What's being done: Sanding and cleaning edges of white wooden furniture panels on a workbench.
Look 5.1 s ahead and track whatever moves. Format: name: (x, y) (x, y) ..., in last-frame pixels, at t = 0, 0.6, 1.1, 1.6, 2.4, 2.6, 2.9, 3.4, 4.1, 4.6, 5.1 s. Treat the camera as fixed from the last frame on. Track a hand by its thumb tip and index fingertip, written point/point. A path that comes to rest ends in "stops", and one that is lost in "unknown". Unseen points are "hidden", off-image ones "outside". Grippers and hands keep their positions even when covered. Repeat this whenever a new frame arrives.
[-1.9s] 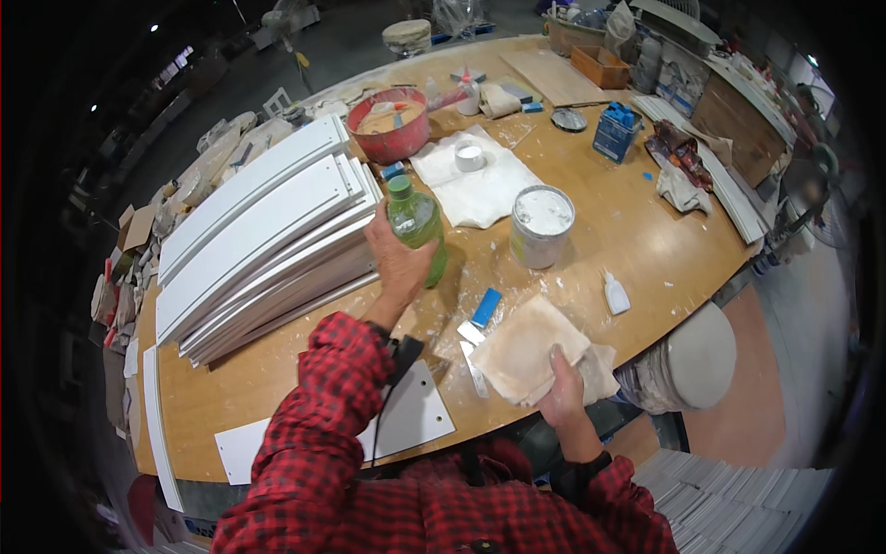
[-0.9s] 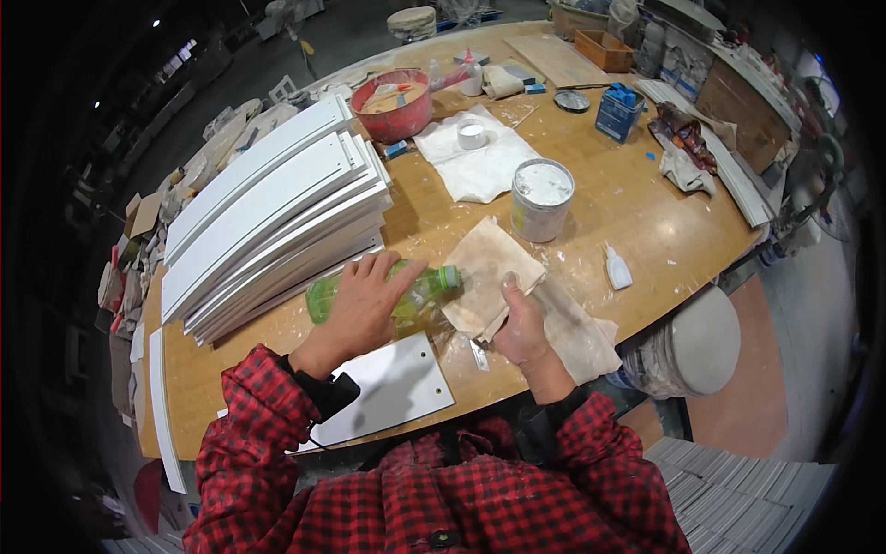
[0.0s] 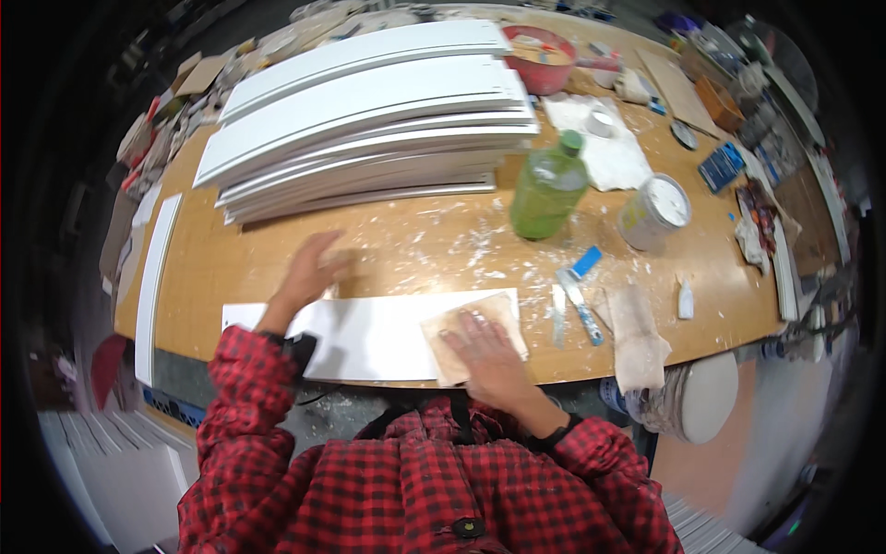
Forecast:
folded stained beige cloth: (473, 337) (232, 361) (246, 323) (359, 305) (405, 333) (349, 360) (556, 314) (495, 328) (360, 290) (360, 296) (357, 297)
white wooden panel: (374, 337) (386, 307) (393, 308) (389, 320) (383, 325) (388, 324) (385, 328) (338, 361) (95, 342) (159, 294) (158, 297)
left hand: (342, 263)/(338, 233) (242, 329)/(238, 327) (247, 329)/(243, 323) (246, 328)/(240, 325) (235, 326)/(234, 323) (230, 337)/(231, 332) (284, 378)/(270, 341) (262, 395)/(262, 371) (96, 362)/(100, 356) (154, 285)/(165, 281) (212, 214)/(206, 190)
right hand: (471, 368)/(453, 331) (256, 380)/(228, 362) (280, 348)/(247, 317) (368, 326)/(366, 287) (415, 355)/(402, 321) (363, 383)/(330, 358) (537, 326)/(552, 299) (490, 349)/(494, 327) (383, 310)/(367, 290) (382, 322)/(372, 296) (377, 327)/(365, 297)

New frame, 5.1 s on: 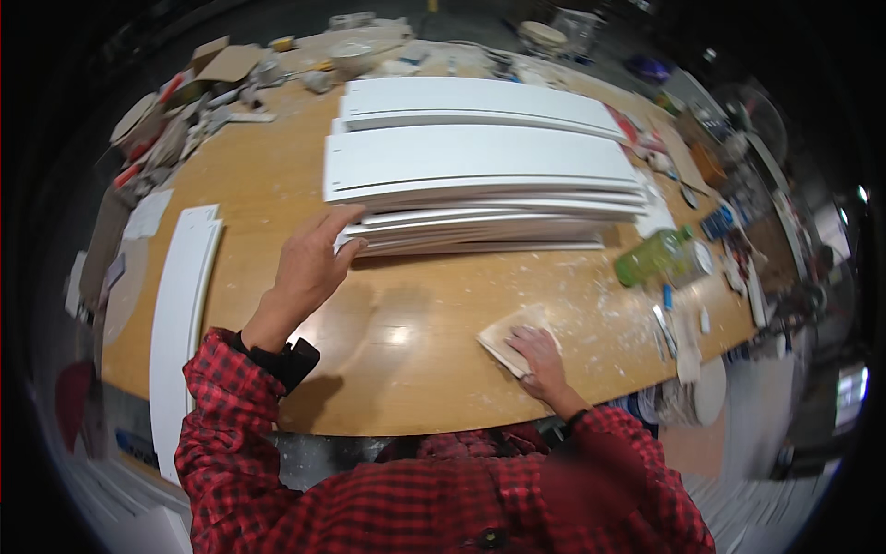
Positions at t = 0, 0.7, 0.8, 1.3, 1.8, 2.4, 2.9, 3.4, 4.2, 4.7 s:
folded stained beige cloth: (518, 341) (633, 316) stops
white wooden panel: (482, 159) (482, 151) (475, 154) (447, 363) (381, 372) (381, 372) (381, 372) (381, 372) (381, 372) (459, 357)
left hand: (358, 245)/(356, 210) (474, 196)/(488, 169) (474, 197)/(493, 176) (442, 404)/(463, 380) (388, 519)/(375, 505) outside (404, 551)/(397, 546) (389, 546)/(386, 541) (355, 500)/(349, 488) (431, 417)/(432, 401)
right hand: (518, 366)/(511, 339) (617, 341)/(633, 312) (607, 345)/(621, 316) (616, 354)/(612, 346) outside outside outside outside (579, 438)/(569, 431) (604, 363)/(590, 354)

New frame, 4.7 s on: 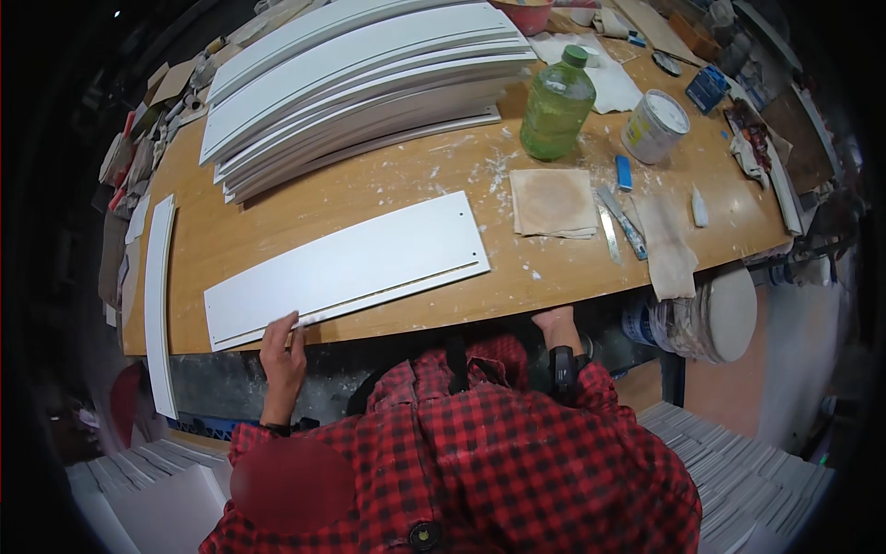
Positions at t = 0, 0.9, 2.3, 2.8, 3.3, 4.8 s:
white wooden panel: (346, 270) (363, 289) (361, 290) (358, 293) (360, 291) hidden
thin metal scraper blade: (609, 233) (609, 233) (580, 260) (463, 249) (475, 287) (479, 286)
left hand: (299, 330)/(295, 313) (345, 278)/(337, 253) stops
right hand: (564, 271)/(544, 260) (584, 298)/(580, 290) (600, 269)/(599, 259) (489, 246)/(479, 241) (513, 299)/(499, 291) (512, 293)/(494, 284)

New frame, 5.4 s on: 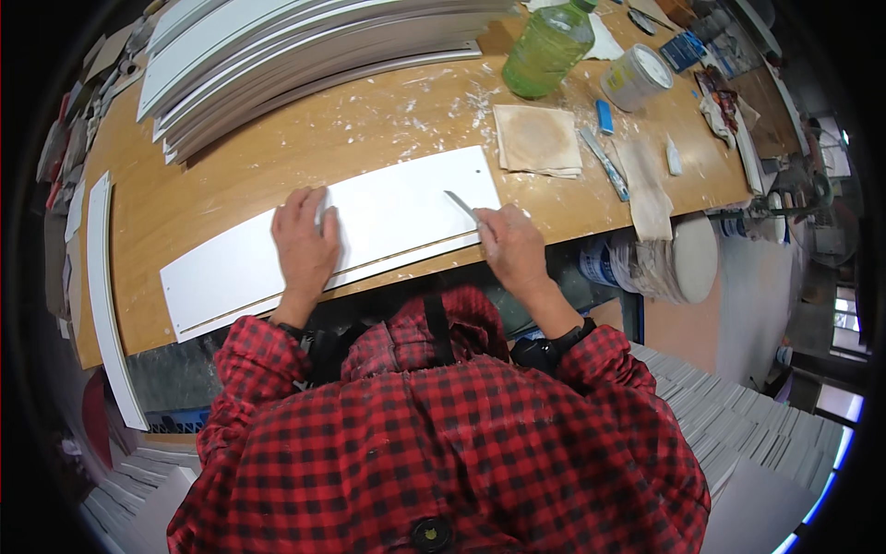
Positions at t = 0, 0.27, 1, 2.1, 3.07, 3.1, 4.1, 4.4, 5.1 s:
white wooden panel: (335, 238) (327, 234) (309, 241) (298, 237) (215, 272) (212, 272) (210, 284) (210, 284) (239, 268)
thin metal scraper blade: (464, 208) (472, 179) (364, 177) (508, 156) (181, 258) (182, 263) (199, 250) (196, 277) (281, 272)
left hand: (328, 214)/(318, 191) (337, 211)/(326, 184) (203, 293)/(186, 285) (195, 294)/(185, 282) (209, 326)/(210, 331) (208, 325)/(212, 331) (188, 339)/(191, 338) (161, 288)/(165, 279) (192, 267)/(186, 247)
right hand: (478, 230)/(474, 216) (474, 195)/(470, 179) (394, 190)/(392, 180) (517, 180)/(522, 171) (191, 258)/(185, 254) (191, 264)/(185, 259) (212, 266)/(207, 261) (209, 299)/(206, 291) (309, 292)/(309, 285)

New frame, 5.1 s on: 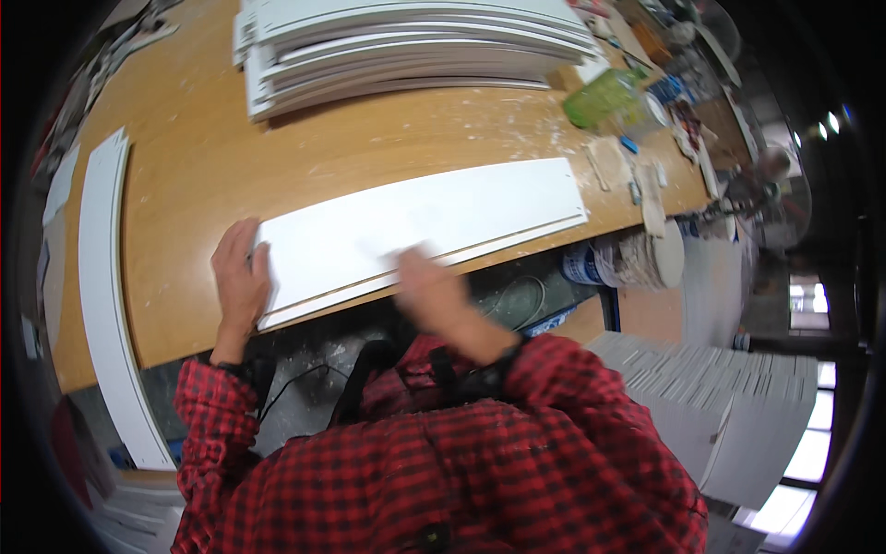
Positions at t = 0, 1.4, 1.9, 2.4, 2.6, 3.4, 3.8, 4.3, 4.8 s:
white wooden panel: (422, 229) (510, 185) (506, 199) (508, 196) (509, 197) (513, 198) (516, 201) (521, 204) (505, 190)
thin metal scraper blade: (381, 255) (590, 185) (539, 161) (535, 171) (541, 184) (553, 237) (563, 200) (508, 219) (597, 191)
left hand: (260, 247)/(253, 222) (355, 188)/(335, 164) (429, 195)/(406, 170) (425, 193)/(402, 170) unknown
right hand: (416, 274)/(415, 267) (590, 196)/(587, 189) (542, 157)/(534, 151) (534, 170)/(529, 165) (539, 180)/(534, 175) (553, 233)/(547, 231) (570, 209)/(568, 199) (513, 232)/(503, 221) (623, 163)/(622, 151)

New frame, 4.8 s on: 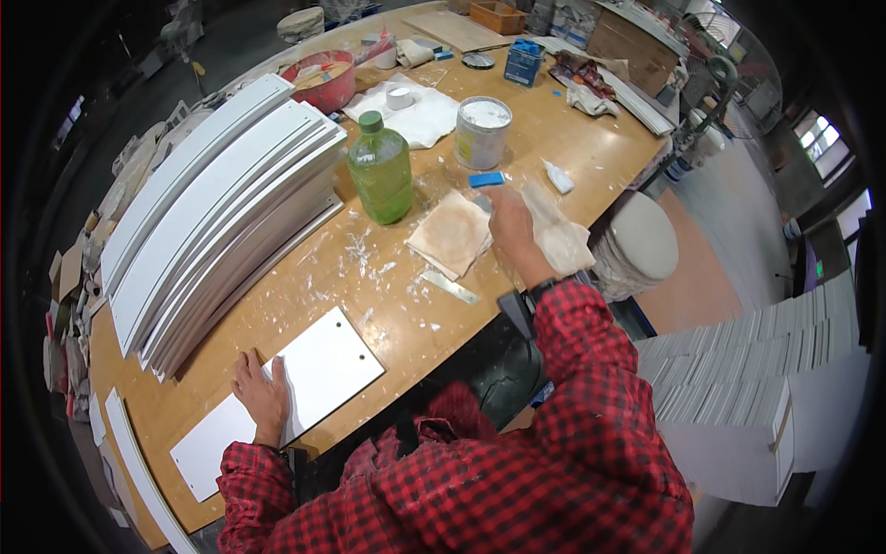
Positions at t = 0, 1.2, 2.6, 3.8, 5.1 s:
small blue block: (486, 179) (320, 290) (323, 272) (329, 277) (430, 231)
right hand: (491, 207)/(482, 194) (329, 282)/(314, 278) (335, 281)/(323, 254) (336, 292)/(326, 264) (456, 291)/(455, 274)

